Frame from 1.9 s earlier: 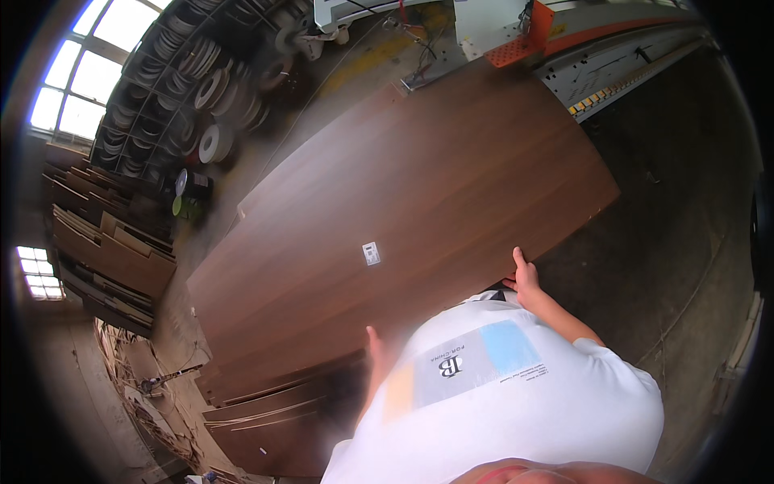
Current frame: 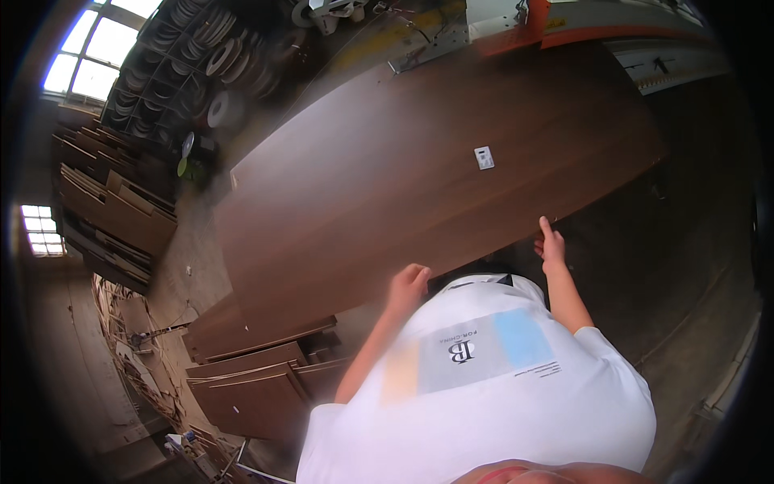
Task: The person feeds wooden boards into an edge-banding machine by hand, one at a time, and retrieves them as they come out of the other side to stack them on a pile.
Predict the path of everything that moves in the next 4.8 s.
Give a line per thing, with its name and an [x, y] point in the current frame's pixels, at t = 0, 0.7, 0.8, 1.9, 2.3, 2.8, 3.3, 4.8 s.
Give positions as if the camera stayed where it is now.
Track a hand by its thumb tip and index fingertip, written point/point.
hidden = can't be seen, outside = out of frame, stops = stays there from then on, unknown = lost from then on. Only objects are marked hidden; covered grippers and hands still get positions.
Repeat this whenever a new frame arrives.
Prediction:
long dark brown wooden board: [447, 169] [503, 157] [507, 157] [599, 144] [589, 153] [610, 157] [619, 72] [619, 72]
left hand: [427, 270]/[428, 276] [402, 248]/[404, 251] [404, 247]/[406, 250] [476, 262]/[475, 262] [471, 267]/[471, 267] [452, 267]/[451, 266] [417, 215]/[418, 215] [468, 145]/[471, 162]
right hand: [543, 218]/[543, 233] [547, 286]/[545, 298] [548, 290]/[546, 301] [578, 283]/[569, 293] [575, 273]/[568, 282] [572, 276]/[565, 285] [569, 282]/[562, 290] [535, 288]/[529, 293]

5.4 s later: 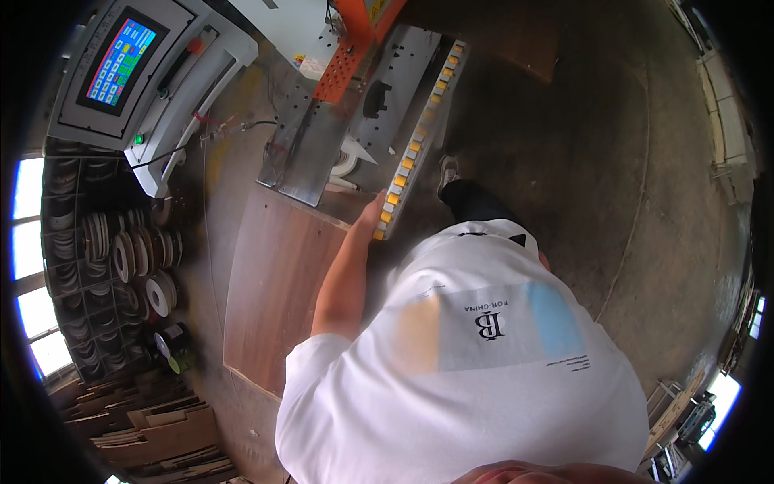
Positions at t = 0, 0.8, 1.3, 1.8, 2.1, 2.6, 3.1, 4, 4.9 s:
left hand: [384, 190]/[396, 199] [386, 190]/[397, 200] [384, 192]/[396, 202] [387, 190]/[397, 199] [389, 193]/[401, 202] [389, 194]/[401, 206] [384, 196]/[386, 212] [453, 234]/[438, 228] [500, 368]/[498, 368]
right hand: [526, 248]/[523, 253] [521, 235]/[517, 239] [522, 241]/[518, 243] [526, 244]/[521, 247] [528, 243]/[523, 246] [533, 248]/[528, 252] [534, 233]/[529, 238] [533, 186]/[530, 192] [490, 362]/[479, 393]

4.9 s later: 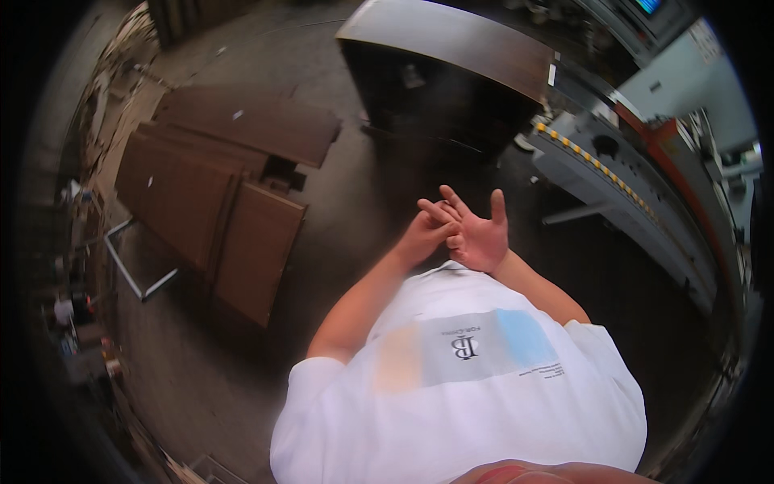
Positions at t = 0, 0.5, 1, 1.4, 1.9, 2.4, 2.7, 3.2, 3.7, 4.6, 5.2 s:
shorter brown board with drilled holes: [169, 196] [169, 196] [169, 196] [169, 196] [179, 207] [179, 204] [184, 188] [189, 178] [179, 179] [185, 165] [235, 99]
left hand: [460, 222]/[457, 220] [389, 206]/[390, 212] [311, 172]/[317, 179] [285, 184]/[285, 181] [219, 262]/[217, 275] [222, 252]/[220, 269] [236, 228]/[236, 242] [241, 219]/[246, 224] [257, 232]/[260, 239] [256, 224]/[271, 220] [313, 149]/[335, 145]
right hand: [502, 190]/[447, 187] [411, 164]/[361, 183] [315, 130]/[282, 161] [276, 135]/[254, 164] [323, 145]/[327, 160] [314, 164]/[324, 168] [318, 175]/[328, 177] [344, 185]/[352, 187] [338, 186]/[347, 187] [315, 162]/[322, 168] [331, 109]/[335, 117]

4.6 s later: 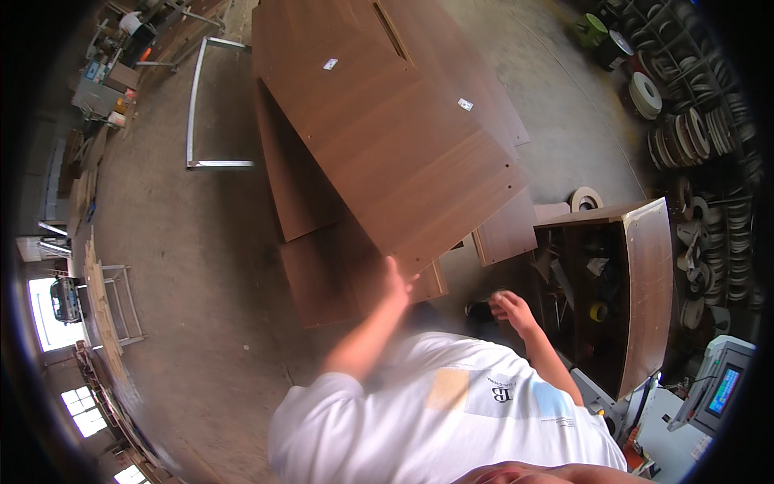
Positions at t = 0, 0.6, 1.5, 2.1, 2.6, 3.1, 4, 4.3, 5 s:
shorter brown board with drilled holes: [387, 133] [536, 187] [584, 232] [624, 310] [631, 387] [618, 389] [617, 395] [610, 404] [609, 421]
left hand: [389, 256]/[401, 258] [509, 283]/[520, 291] [427, 214]/[438, 219] [519, 226]/[524, 233] [571, 326]/[572, 331] [571, 299]/[569, 307] [570, 324]/[567, 332] [555, 345]/[552, 345] [578, 384]/[572, 383]
right hand: [499, 296]/[494, 297] [553, 267]/[547, 274] [610, 334]/[597, 341] [582, 407]/[568, 408] [570, 451]/[569, 453] [556, 429]/[544, 427] [558, 440]/[544, 439] [556, 451]/[544, 450] [554, 462]/[544, 459]

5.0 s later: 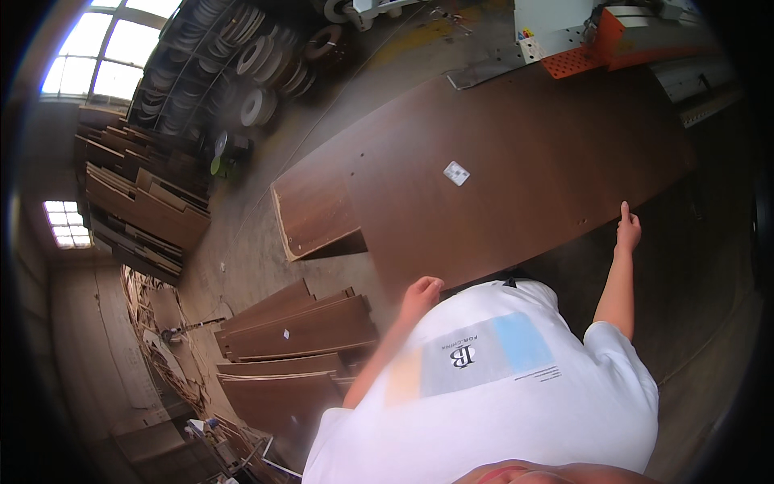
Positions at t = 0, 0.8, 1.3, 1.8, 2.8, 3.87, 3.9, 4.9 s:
shorter brown board with drilled holes: [526, 163] [565, 150] [537, 179] [537, 179] [537, 179] hidden hidden hidden
left hand: [441, 282]/[444, 286] [407, 291]/[412, 290] [401, 281]/[407, 286] [384, 299]/[375, 292] [396, 287]/[381, 280] [364, 290]/[337, 260] [356, 290]/[335, 261] [370, 311]/[368, 291]
right hand: [625, 202]/[621, 218] [505, 257]/[511, 274] [508, 255]/[443, 234] [429, 269]/[370, 241] [403, 295]/[357, 244] [332, 238]/[319, 236] [334, 250]/[321, 246] [348, 301]/[347, 312]

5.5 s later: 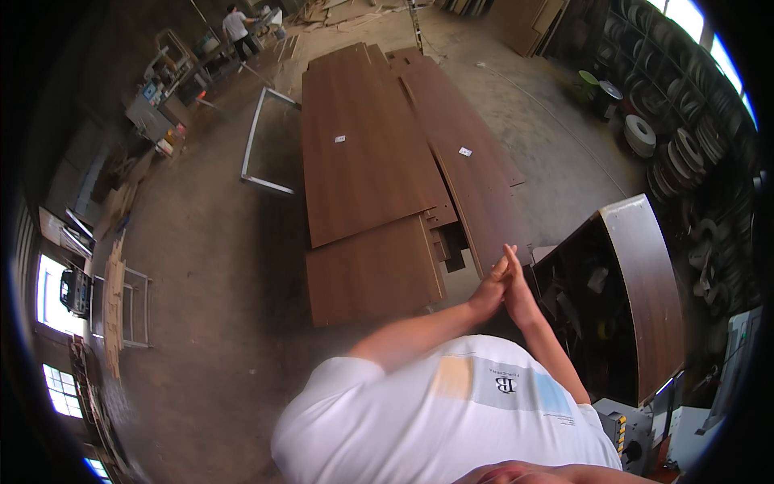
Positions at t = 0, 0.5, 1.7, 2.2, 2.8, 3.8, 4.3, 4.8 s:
long brown wooden board with label: [354, 139] [354, 139] [354, 139] [354, 146] [368, 150] [502, 186] [534, 206] [541, 204]
left hand: [513, 272]/[513, 250] [448, 263]/[464, 253] [364, 253]/[368, 258] [348, 242]/[357, 248] [373, 265]/[385, 272] [524, 341]/[524, 342] [491, 303]/[490, 309] [411, 213]/[424, 222]
right hand: [516, 278]/[506, 251] [433, 271]/[440, 248] [517, 308]/[525, 326] [504, 342]/[505, 354] [460, 301]/[465, 300] [588, 278]/[583, 282] [636, 321]/[628, 320] [625, 349]/[615, 361]

